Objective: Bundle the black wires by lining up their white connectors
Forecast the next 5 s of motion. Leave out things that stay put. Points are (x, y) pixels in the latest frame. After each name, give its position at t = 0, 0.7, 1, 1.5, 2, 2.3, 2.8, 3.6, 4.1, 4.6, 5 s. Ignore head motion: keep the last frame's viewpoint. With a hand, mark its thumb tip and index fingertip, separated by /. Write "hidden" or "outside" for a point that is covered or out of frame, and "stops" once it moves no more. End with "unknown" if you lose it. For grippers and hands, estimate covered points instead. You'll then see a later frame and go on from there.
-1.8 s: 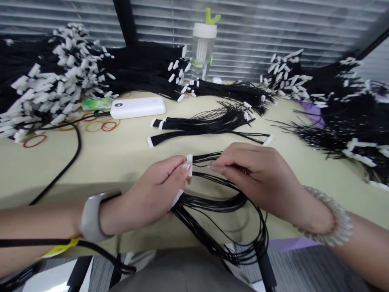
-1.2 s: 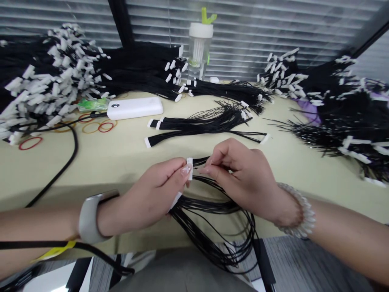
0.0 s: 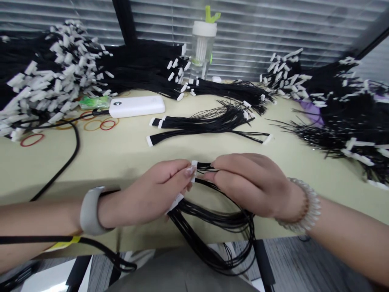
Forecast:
looped black wire bundle with white connectors: (216, 218) (219, 218) (218, 221) (218, 221) (217, 222) (218, 223) (217, 223) (220, 202) stops
left hand: (196, 167)/(185, 190) (196, 165)/(186, 189) (198, 165)/(186, 188) (197, 166)/(185, 190) (198, 168)/(186, 191) (200, 171)/(188, 192) (200, 170)/(189, 192) (193, 161)/(184, 179) (191, 159)/(182, 178) (188, 156)/(183, 174) (189, 158)/(181, 177)
right hand: (218, 179)/(222, 186) (231, 175)/(221, 179) (220, 179)/(215, 180) (219, 182)/(218, 186) (225, 178)/(218, 182) (219, 182)/(215, 185) (225, 178)/(216, 184) (223, 176)/(233, 168) (231, 186)/(241, 192) (203, 207)/(219, 225) (199, 206)/(216, 218)

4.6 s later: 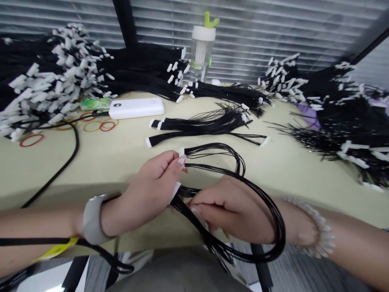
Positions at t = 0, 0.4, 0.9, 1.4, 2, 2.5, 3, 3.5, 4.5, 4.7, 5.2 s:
looped black wire bundle with white connectors: (216, 199) (216, 200) (212, 197) (222, 206) (218, 211) (217, 210) (219, 214) (215, 194) (216, 197) (214, 195) (215, 200)
left hand: (186, 158)/(181, 175) (187, 160)/(179, 178) (187, 160)/(180, 178) (189, 163)/(184, 181) (189, 162)/(183, 182) (190, 164)/(184, 183) (193, 169)/(185, 187) (182, 152)/(180, 173) (187, 157)/(181, 176) (186, 158)/(181, 176) (187, 160)/(181, 179)
right hand: (200, 208)/(216, 226) (196, 207)/(212, 218) (225, 198)/(232, 207) (347, 84)/(356, 54) (220, 174)/(215, 177) (215, 177)/(209, 178) (214, 178)/(211, 183) (224, 178)/(245, 175) (205, 203)/(214, 212) (223, 187)/(230, 193) (288, 99)/(285, 84)

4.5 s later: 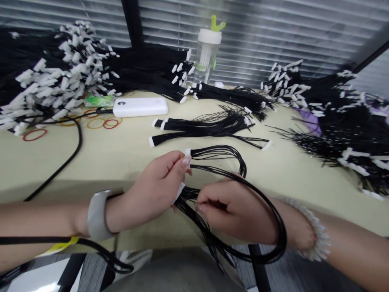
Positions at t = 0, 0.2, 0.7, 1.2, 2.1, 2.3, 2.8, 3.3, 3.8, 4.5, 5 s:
looped black wire bundle with white connectors: (219, 199) (217, 197) (218, 202) (219, 203) (219, 207) (219, 208) (220, 212) (214, 192) (217, 197) (218, 197) (219, 202)
left hand: (191, 158)/(184, 177) (190, 158)/(184, 177) (191, 161)/(185, 179) (191, 161)/(184, 180) (192, 163)/(185, 182) (193, 164)/(186, 183) (196, 170)/(187, 187) (184, 151)/(182, 171) (187, 156)/(180, 175) (189, 158)/(182, 177) (192, 163)/(186, 180)
right hand: (207, 205)/(216, 214) (226, 189)/(232, 195) (293, 105)/(291, 90) (225, 168)/(228, 172) (217, 176)/(216, 181) (216, 172)/(212, 176) (211, 177)/(209, 178) (219, 209)/(242, 212) (196, 207)/(215, 217) (233, 181)/(237, 186) (288, 110)/(289, 88)

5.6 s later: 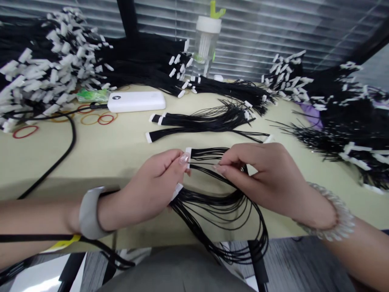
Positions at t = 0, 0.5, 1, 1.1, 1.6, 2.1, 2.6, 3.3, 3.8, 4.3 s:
looped black wire bundle with white connectors: (218, 200) (216, 199) (216, 200) (216, 200) (216, 203) (218, 214) (219, 223) (219, 221) stops
left hand: (190, 155)/(184, 177) (188, 154)/(180, 179) (189, 154)/(181, 178) (188, 153)/(181, 177) (189, 155)/(184, 177) (195, 163)/(184, 184) (198, 170)/(185, 189) (198, 169)/(185, 188) (197, 170)/(185, 190) (197, 172)/(185, 191)
right hand: (222, 169)/(223, 172) (227, 170)/(227, 172) (229, 172)/(227, 175) (229, 172)/(227, 175) (232, 168)/(240, 176) (218, 180)/(221, 184) (213, 188)/(214, 188) (212, 183)/(216, 186) (210, 179)/(214, 181) (214, 184)/(213, 181)

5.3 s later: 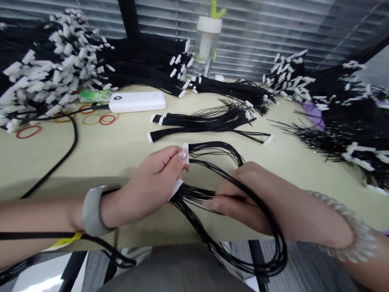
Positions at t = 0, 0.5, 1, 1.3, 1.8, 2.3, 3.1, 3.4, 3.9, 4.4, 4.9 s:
looped black wire bundle with white connectors: (216, 196) (216, 196) (218, 195) (219, 198) (218, 202) (218, 204) (218, 209) (217, 209) (216, 203) (217, 194) (217, 197)
left hand: (188, 152)/(182, 173) (189, 152)/(183, 172) (189, 153)/(183, 174) (191, 156)/(183, 175) (191, 158)/(185, 178) (193, 162)/(186, 180) (196, 165)/(185, 182) (195, 164)/(184, 183) (192, 159)/(188, 177) (186, 149)/(182, 171) (188, 152)/(182, 171)
right hand: (215, 204)/(238, 209) (204, 207)/(216, 219) (243, 150)/(243, 155) (314, 86)/(310, 63) (221, 164)/(224, 170) (215, 163)/(219, 172) (212, 168)/(209, 172) (211, 170)/(208, 174) (211, 167)/(217, 162) (216, 219)/(241, 223) (198, 207)/(217, 216)

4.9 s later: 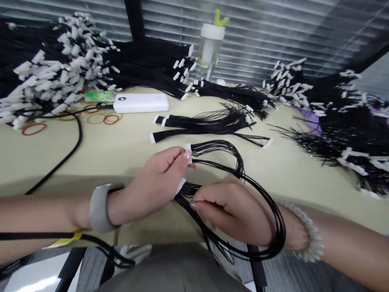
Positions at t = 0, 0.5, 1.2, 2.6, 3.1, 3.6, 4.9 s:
looped black wire bundle with white connectors: (219, 196) (219, 197) (220, 197) (217, 200) (217, 202) (217, 216) (220, 197)
left hand: (191, 153)/(186, 171) (191, 154)/(187, 172) (193, 156)/(192, 174) (194, 154)/(189, 175) (195, 155)/(189, 177) (200, 167)/(189, 186) (193, 151)/(187, 173)
right hand: (200, 206)/(218, 216) (204, 206)/(215, 217) (258, 124)/(252, 120) (227, 170)/(223, 170) (231, 173)/(228, 174) (214, 182)/(215, 184) (200, 205)/(216, 223)

